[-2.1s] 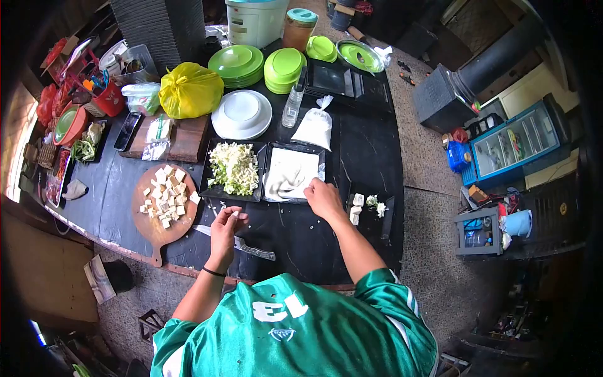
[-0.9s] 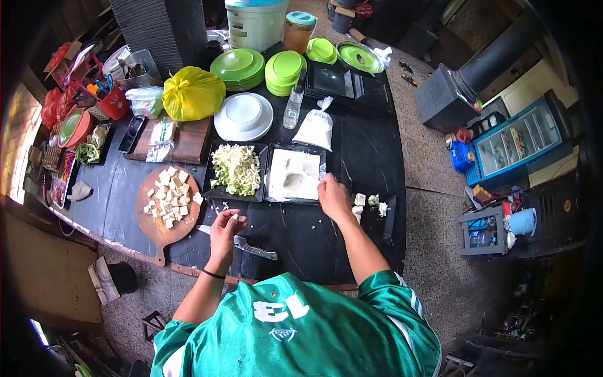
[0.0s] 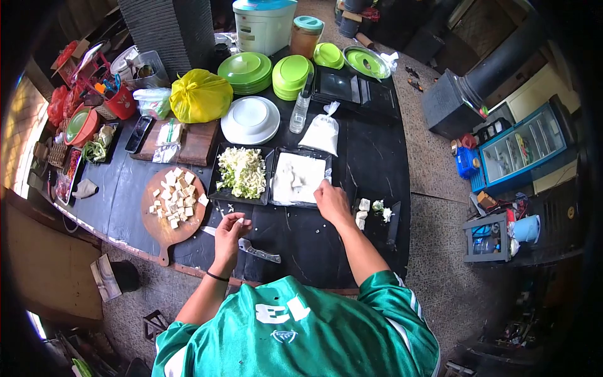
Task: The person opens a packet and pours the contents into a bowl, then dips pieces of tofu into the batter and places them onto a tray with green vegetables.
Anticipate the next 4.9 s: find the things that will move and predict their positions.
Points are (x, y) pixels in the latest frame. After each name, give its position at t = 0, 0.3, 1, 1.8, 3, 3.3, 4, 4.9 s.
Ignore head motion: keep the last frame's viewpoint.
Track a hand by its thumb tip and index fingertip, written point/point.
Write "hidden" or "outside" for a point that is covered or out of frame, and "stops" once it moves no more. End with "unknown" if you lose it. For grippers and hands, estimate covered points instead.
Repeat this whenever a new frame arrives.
metal spoon: (305, 186) (318, 188) (317, 177) (304, 179) (314, 190) (316, 190) (332, 208) hidden
left hand: (241, 219)/(243, 215) (243, 219)/(250, 219) (235, 219)/(240, 214) (237, 221)/(243, 217) (230, 221)/(235, 216) (231, 220)/(239, 214) (267, 188)/(283, 174) outside
right hand: (322, 185)/(325, 187) (332, 191)/(336, 190) (334, 179)/(339, 178) (320, 183)/(323, 183) (328, 190)/(331, 191) (329, 188)/(333, 189) (288, 235)/(282, 200) outside

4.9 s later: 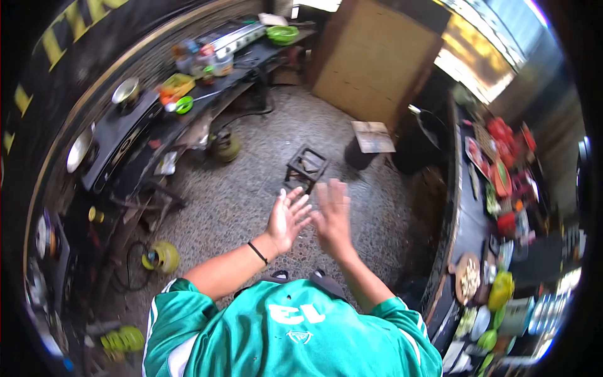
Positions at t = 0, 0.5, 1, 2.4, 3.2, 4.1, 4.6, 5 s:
small red seasoning packet: (207, 80) (207, 80) (207, 80) (205, 57) (198, 52) (197, 49) (197, 46) (195, 44)
left hand: (282, 189)/(303, 188) (193, 152)/(205, 151) (182, 118)/(189, 119) (184, 68)/(192, 67) (186, 58)/(193, 52) (187, 58)/(193, 52) (189, 56)/(195, 51) (191, 54)/(197, 49)
right hand: (311, 215)/(320, 189) (274, 143)/(280, 129) (237, 91)/(240, 92) (208, 57)/(207, 59) (202, 56)/(200, 54) (200, 54)/(200, 49) (200, 51)/(198, 46) (202, 50)/(201, 50)

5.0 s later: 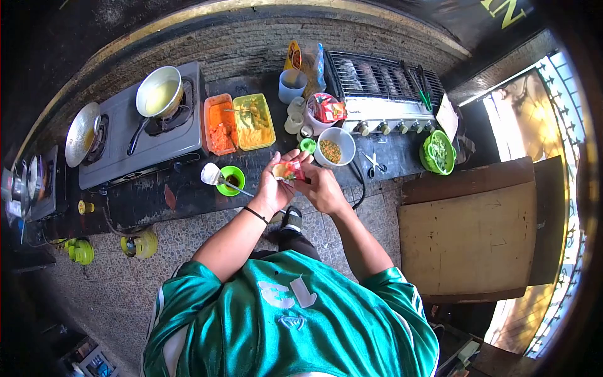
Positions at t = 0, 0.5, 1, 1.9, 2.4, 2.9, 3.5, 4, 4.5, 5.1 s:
small red seasoning packet: (288, 172) (293, 168) (299, 171) (301, 157) (302, 154) (297, 161) (260, 204) hidden hidden hidden
left hand: (277, 152)/(298, 151) (274, 151)/(295, 150) (269, 146)/(287, 144) (240, 166)/(253, 157) (228, 187)/(239, 177) (187, 255)/(190, 245) (177, 297)/(171, 279) outside outside outside
right hand: (295, 186)/(298, 174) (294, 181)/(302, 177) (298, 187)/(303, 178) (300, 168)/(303, 168) (299, 163)/(306, 163) (302, 167)/(309, 168) (229, 251)/(221, 246) outside outside outside

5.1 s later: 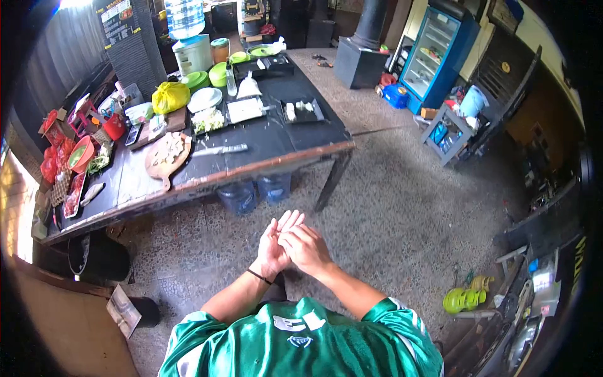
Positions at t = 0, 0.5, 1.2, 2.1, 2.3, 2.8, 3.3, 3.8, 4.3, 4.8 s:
left hand: (273, 220)/(289, 210) (259, 141)/(273, 135) unknown
right hand: (283, 244)/(284, 241) (283, 137)/(285, 138) (294, 95)/(294, 95) (290, 95)/(290, 96) (295, 95)/(293, 96) (292, 95)/(294, 95) (273, 97)/(271, 94) (277, 90)/(279, 90) (292, 100)/(293, 102) (291, 103)/(292, 105)

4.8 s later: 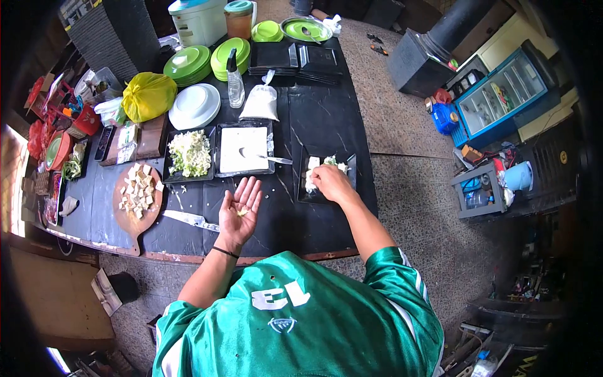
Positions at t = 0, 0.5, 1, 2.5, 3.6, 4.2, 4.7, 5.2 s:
right hand: (315, 178)/(315, 179) (319, 157)/(322, 157) (322, 155)/(321, 155) (355, 161)/(356, 161) (350, 158)/(349, 156) (341, 157)/(338, 153) (319, 189)/(317, 183) (331, 161)/(333, 160)

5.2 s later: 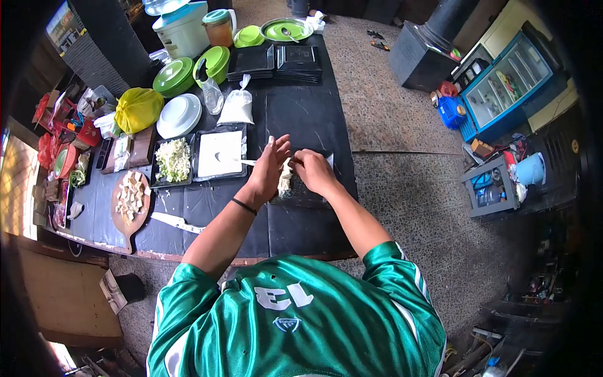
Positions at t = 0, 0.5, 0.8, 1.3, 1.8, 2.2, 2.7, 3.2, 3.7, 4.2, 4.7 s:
left hand: (272, 138)/(288, 137) (267, 128)/(281, 128) (277, 139)/(292, 142) (286, 149)/(309, 148) (264, 157)/(288, 159) (225, 164)/(259, 162) (148, 205)/(158, 207) (139, 219)/(134, 203) (130, 216)/(126, 209) (129, 222)/(122, 215) (128, 221)/(124, 215)
right hand: (294, 160)/(297, 159) (286, 173)/(282, 151) (302, 191)/(298, 169) (297, 184)/(297, 158) (271, 199)/(265, 175) (280, 174)/(289, 160) (194, 202)/(193, 182) (181, 216)/(181, 209) (176, 220)/(175, 209) (176, 222)/(175, 213) (159, 217)/(158, 210)

